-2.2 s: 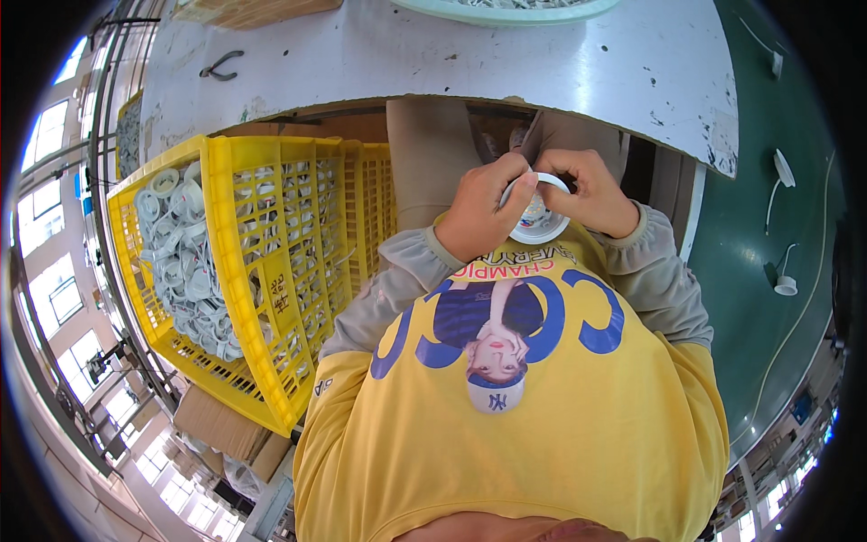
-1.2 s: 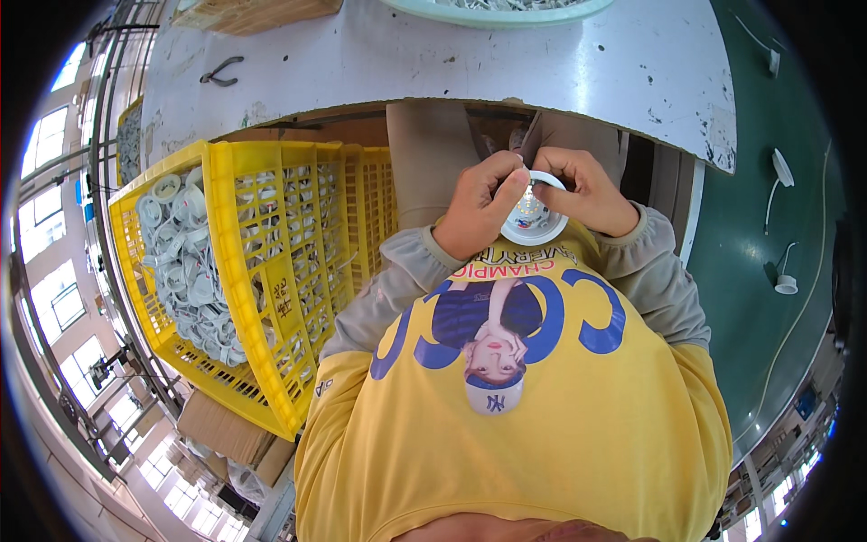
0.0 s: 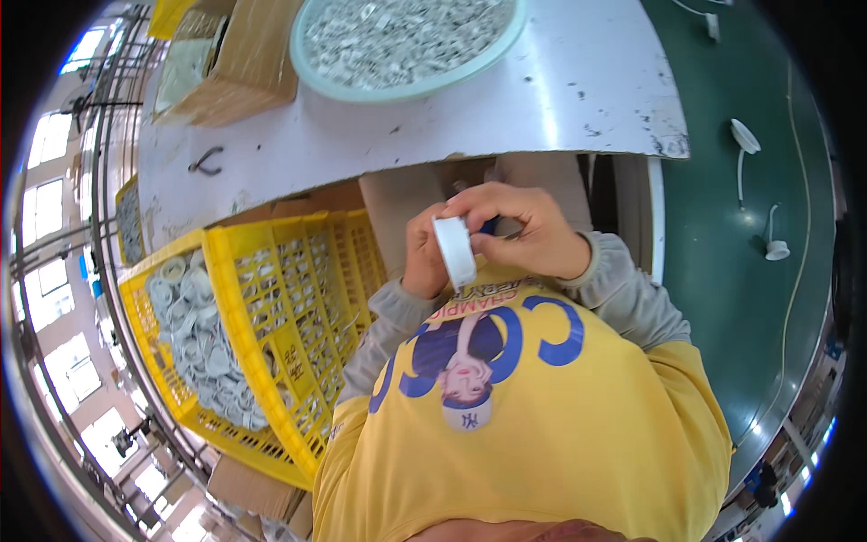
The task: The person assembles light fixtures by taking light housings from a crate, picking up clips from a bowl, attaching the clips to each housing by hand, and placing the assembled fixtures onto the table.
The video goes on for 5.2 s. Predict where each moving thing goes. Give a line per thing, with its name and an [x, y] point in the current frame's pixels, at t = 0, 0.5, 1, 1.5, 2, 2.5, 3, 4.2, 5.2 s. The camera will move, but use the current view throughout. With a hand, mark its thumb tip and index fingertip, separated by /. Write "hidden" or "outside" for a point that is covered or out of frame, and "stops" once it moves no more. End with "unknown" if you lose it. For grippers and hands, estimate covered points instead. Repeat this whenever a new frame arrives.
round white light housing with wire: [455, 251] [458, 239] [311, 220] hidden hidden hidden hidden hidden hidden
round white light housing with wire: [776, 251] [776, 251] [772, 216] [766, 186] [770, 118] [723, 112] [566, 124] [461, 214] [467, 217]
round white light housing with wire: [744, 137] [744, 137] [744, 137] [744, 137] [753, 96] outside stops
left hand: [434, 209]/[464, 220] [449, 209]/[461, 214] [294, 204]/[308, 193] [204, 360]/[204, 365] [210, 309]/[210, 314] [342, 215]/[326, 202] [398, 183]/[400, 169] [465, 207]/[474, 206] [460, 202]/[465, 202]
right hand: [481, 247]/[477, 229] [478, 259]/[481, 229] [778, 219]/[802, 227] [762, 190]/[778, 158] [764, 117]/[767, 101] [639, 17]/outside [622, 132]/[585, 77] [475, 210]/[448, 202] [471, 71]/[460, 61]

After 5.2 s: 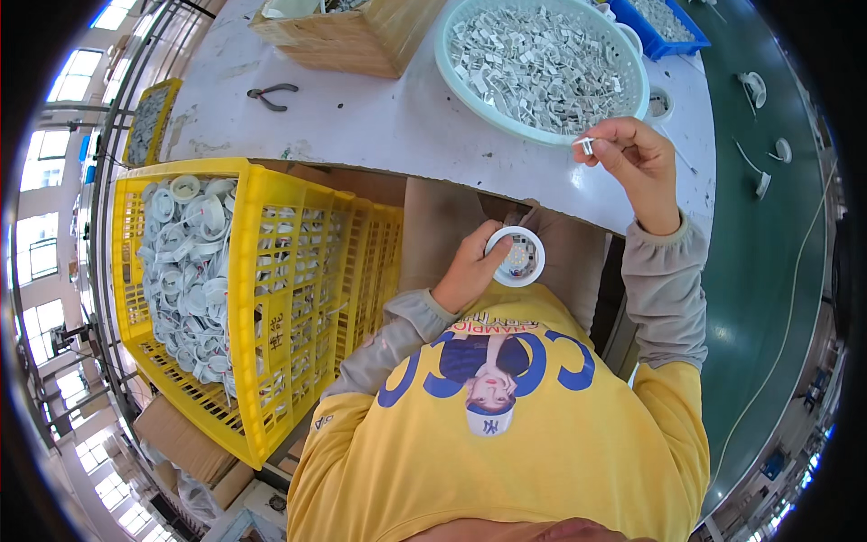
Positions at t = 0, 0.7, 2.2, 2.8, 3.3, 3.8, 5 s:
round white light housing with wire: [515, 256] [530, 275] [540, 283] [539, 296] [540, 299] [538, 299] [530, 301]
left hand: [512, 241]/[513, 242] [525, 253]/[537, 254] [544, 275]/[537, 263] [543, 286]/[539, 275] [540, 293]/[538, 278] [540, 283]/[527, 281] [526, 272]/[522, 283]
right hand: [594, 147]/[588, 133] [531, 236]/[524, 238] [556, 262]/[551, 254] [559, 276]/[548, 262] [555, 292]/[552, 283] [546, 289]/[556, 287] [536, 290]/[543, 289]

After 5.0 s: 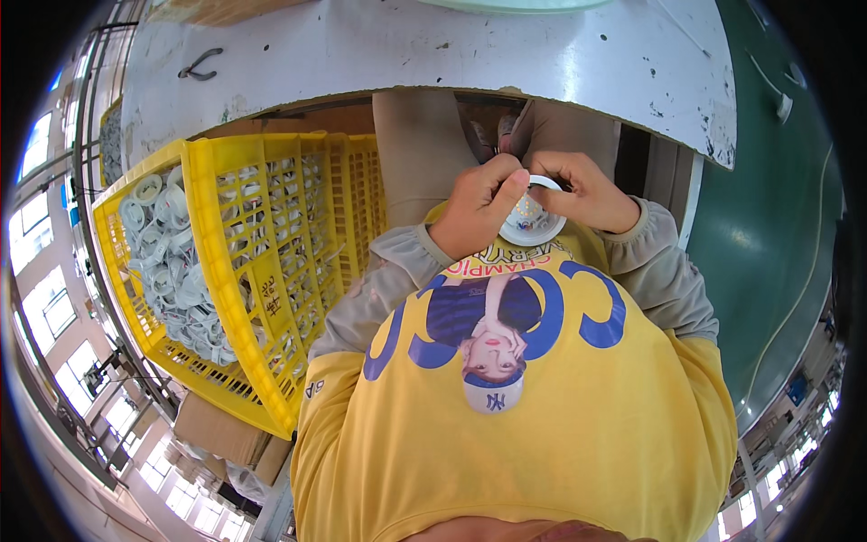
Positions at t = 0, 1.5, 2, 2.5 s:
round white light housing with wire: [531, 211] [492, 205] [492, 192] [328, 184]
small white spring clip: hidden hidden [487, 145] [330, 139]
left hand: [519, 177]/[518, 191] [461, 162]/[495, 170] [457, 152]/[487, 163] [300, 180]/[319, 151]
right hand: [536, 197]/[544, 196] [519, 199]/[507, 169] [514, 213]/[520, 178] [647, 43]/[644, 26]

